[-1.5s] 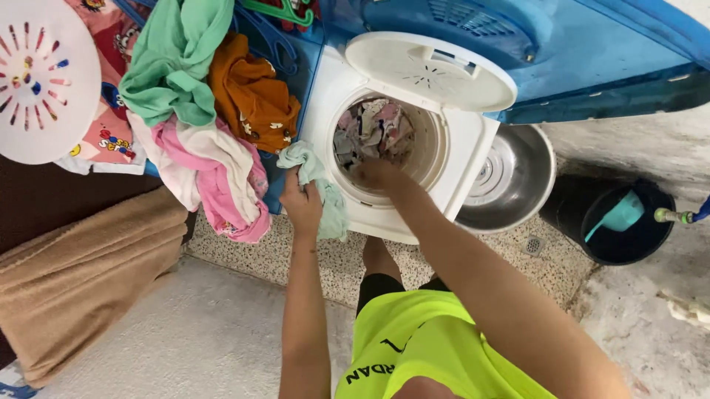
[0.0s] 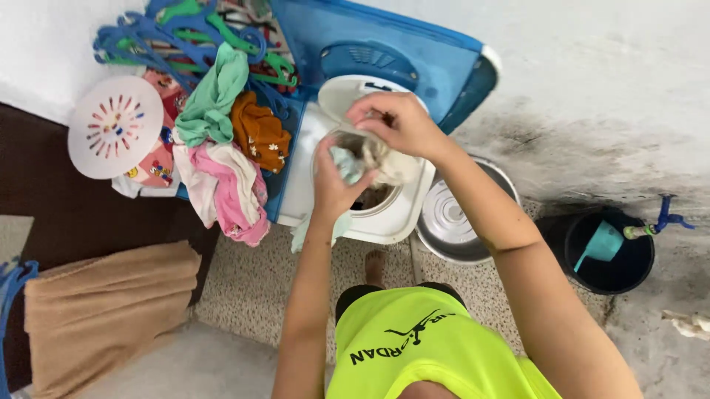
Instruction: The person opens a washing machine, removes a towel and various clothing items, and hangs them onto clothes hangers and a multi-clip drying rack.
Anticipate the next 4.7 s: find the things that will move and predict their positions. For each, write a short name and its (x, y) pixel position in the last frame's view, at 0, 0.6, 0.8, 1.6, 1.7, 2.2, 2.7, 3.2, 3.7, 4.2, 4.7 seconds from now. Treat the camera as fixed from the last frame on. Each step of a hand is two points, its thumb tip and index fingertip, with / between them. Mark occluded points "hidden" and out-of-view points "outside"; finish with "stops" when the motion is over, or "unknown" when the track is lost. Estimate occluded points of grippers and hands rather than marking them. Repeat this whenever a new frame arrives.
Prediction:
pale mint green cloth: (338, 183) (444, 203) (501, 218) outside outside outside outside outside outside outside outside
cream cloth garment: (388, 162) (560, 156) (632, 189) outside outside outside outside outside outside outside outside
left hand: (364, 174)/(332, 144) (469, 146)/(483, 125) (555, 158)/(596, 138) outside outside outside outside outside outside outside outside
right hand: (361, 131)/(357, 122) (592, 185)/(631, 133) (673, 221)/(708, 177) outside outside outside outside outside outside outside outside

